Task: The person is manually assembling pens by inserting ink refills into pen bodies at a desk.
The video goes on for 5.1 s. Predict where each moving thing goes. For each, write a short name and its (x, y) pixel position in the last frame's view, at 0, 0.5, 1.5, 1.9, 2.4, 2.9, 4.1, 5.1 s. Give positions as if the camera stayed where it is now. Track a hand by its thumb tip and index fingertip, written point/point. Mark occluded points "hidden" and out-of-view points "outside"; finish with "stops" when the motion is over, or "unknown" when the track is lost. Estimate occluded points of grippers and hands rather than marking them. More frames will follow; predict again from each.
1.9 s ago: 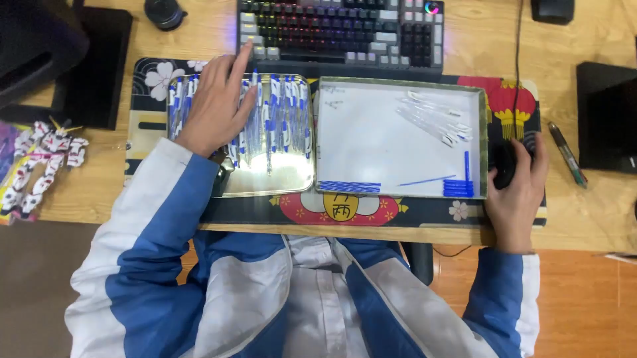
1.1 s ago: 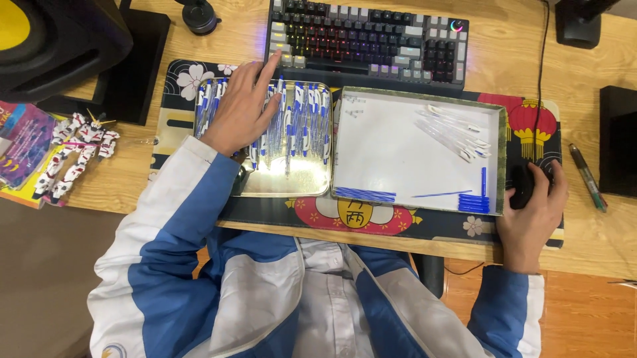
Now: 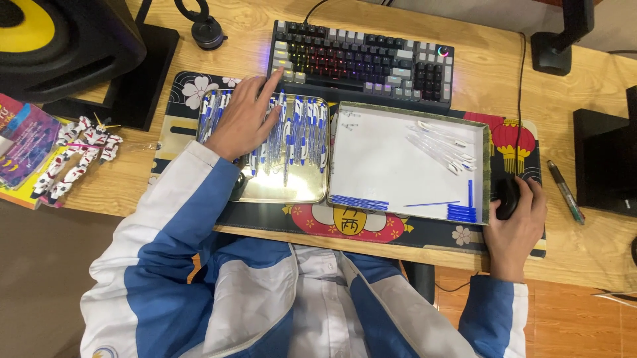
black wired computer mouse: (507, 196) (507, 195) (514, 192) (513, 193) (521, 194) (521, 194) (521, 190) (524, 190)
clear pen barrel with white clip: hidden hidden hidden hidden hidden (401, 150) (330, 158) (330, 162)
left hand: (279, 106)/(281, 70) (279, 108)/(281, 71) (278, 104)/(282, 74) (273, 100)/(280, 75) (262, 111)/(272, 102) (283, 137)/(295, 130) (308, 166)/(314, 155) (308, 168)/(316, 158)
right hand: (499, 202)/(517, 179) (500, 201)/(520, 178) (504, 195)/(531, 176) (506, 195)/(524, 176) (437, 159)/(443, 148) (397, 148)/(397, 139) (512, 187)/(527, 171) (513, 187)/(537, 174)

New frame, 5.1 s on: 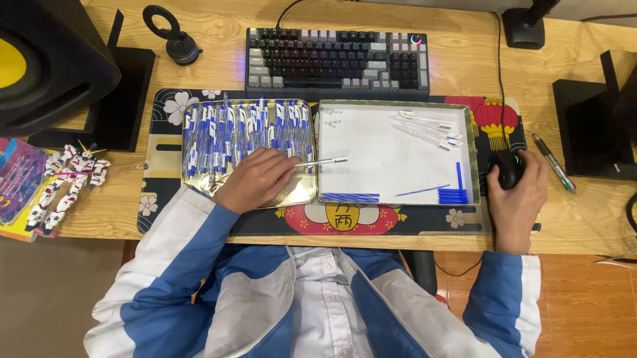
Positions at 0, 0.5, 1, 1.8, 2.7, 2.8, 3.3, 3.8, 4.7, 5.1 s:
right hand: (498, 167)/(519, 152) (499, 158)/(511, 144) (498, 158)/(512, 145) (495, 169)/(521, 152) (501, 166)/(516, 152) (501, 167)/(515, 154) (504, 168)/(517, 154) (518, 161)/(537, 146) (366, 186)/(364, 177) (367, 200)/(364, 197)

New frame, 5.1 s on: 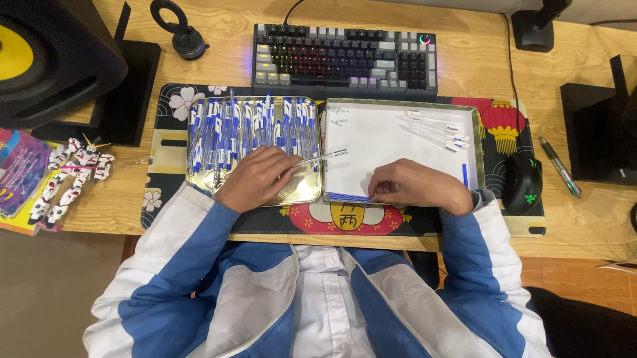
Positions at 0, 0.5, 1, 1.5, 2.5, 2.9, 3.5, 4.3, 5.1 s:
black wired computer mouse: (522, 182) (522, 182) (522, 182) (507, 172) (502, 184) (501, 185) (503, 179) stops
right hand: (374, 200)/(371, 197) (377, 196)/(375, 192) (440, 153)/(443, 138) (494, 168)/(520, 142) (496, 191)/(508, 171) (497, 185)/(509, 167) (492, 173)/(491, 158) (346, 194)/(347, 186) (356, 163)/(343, 148)

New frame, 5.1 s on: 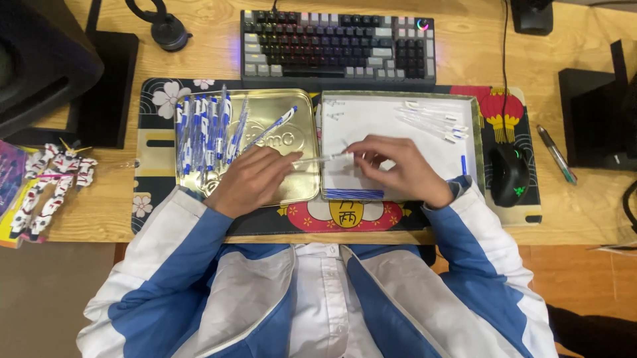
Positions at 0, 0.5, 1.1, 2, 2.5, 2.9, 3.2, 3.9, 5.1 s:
clear pen barrel with white clip: (318, 159) (303, 140) (291, 137) (298, 141) (303, 144) (305, 146) (303, 148) (295, 152) (297, 156)
thin blue ink refill: (360, 156) (376, 138) (343, 119) (356, 133) (358, 129) (351, 134) (347, 140) (375, 129) (294, 157)
left hand: (288, 168)/(301, 155) (279, 157)/(287, 142) (273, 156)/(276, 144) (274, 157)/(283, 145) (274, 157)/(284, 146) (276, 159)/(286, 148) (274, 160)/(287, 149) (273, 162)/(284, 153) (278, 169)/(287, 156)
right hand: (357, 162)/(344, 148) (368, 140)/(361, 131) (341, 134)/(334, 117) (340, 146)/(347, 136) (345, 131)/(343, 127) (339, 138)/(335, 130) (337, 143)/(332, 125) (364, 134)/(349, 138) (453, 179)/(452, 168)

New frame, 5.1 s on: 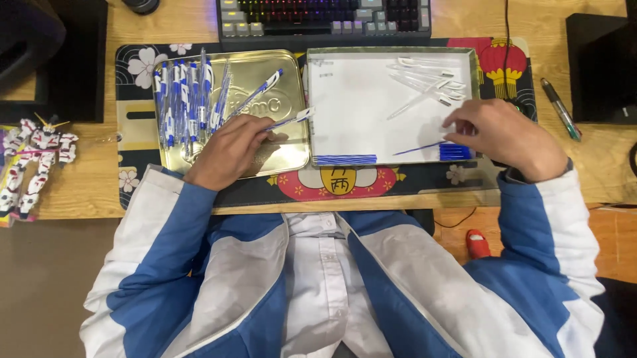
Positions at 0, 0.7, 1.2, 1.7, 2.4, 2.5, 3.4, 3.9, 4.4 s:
blue plastic pen plunger: hidden (457, 145) (369, 107) (349, 127) (338, 135) (336, 134) (336, 120) (343, 112) (341, 118)
right hand: (448, 139)/(446, 128) (455, 147)/(451, 145) (363, 110)/(347, 101) (338, 132)/(327, 127) (325, 138)/(316, 139) (324, 137)/(314, 139) (332, 124)/(312, 114) (337, 119)/(331, 109) (331, 125)/(330, 110)

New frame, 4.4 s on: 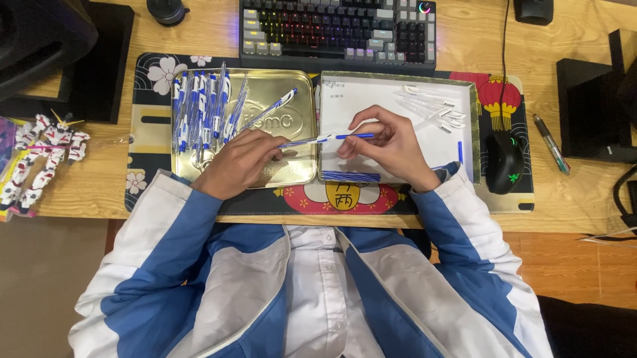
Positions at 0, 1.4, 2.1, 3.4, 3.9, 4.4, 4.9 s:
clear pen barrel with white clip: (304, 142) (299, 139) (304, 143) (305, 146) (307, 155) (306, 155) (303, 162)
thin blue ink refill: (300, 143) (295, 140) (300, 144) (301, 147) (304, 155) (303, 155) (300, 162)
blue plastic pen plunger: (355, 136) (356, 135) (356, 139) (352, 143) (352, 155) (349, 155) (345, 166)
right hand: (346, 142)/(345, 128) (350, 131)/(334, 116) (350, 140)/(340, 134) (349, 144)/(335, 138) (341, 158)/(327, 153) (337, 157)/(325, 146) (350, 170)/(323, 163)

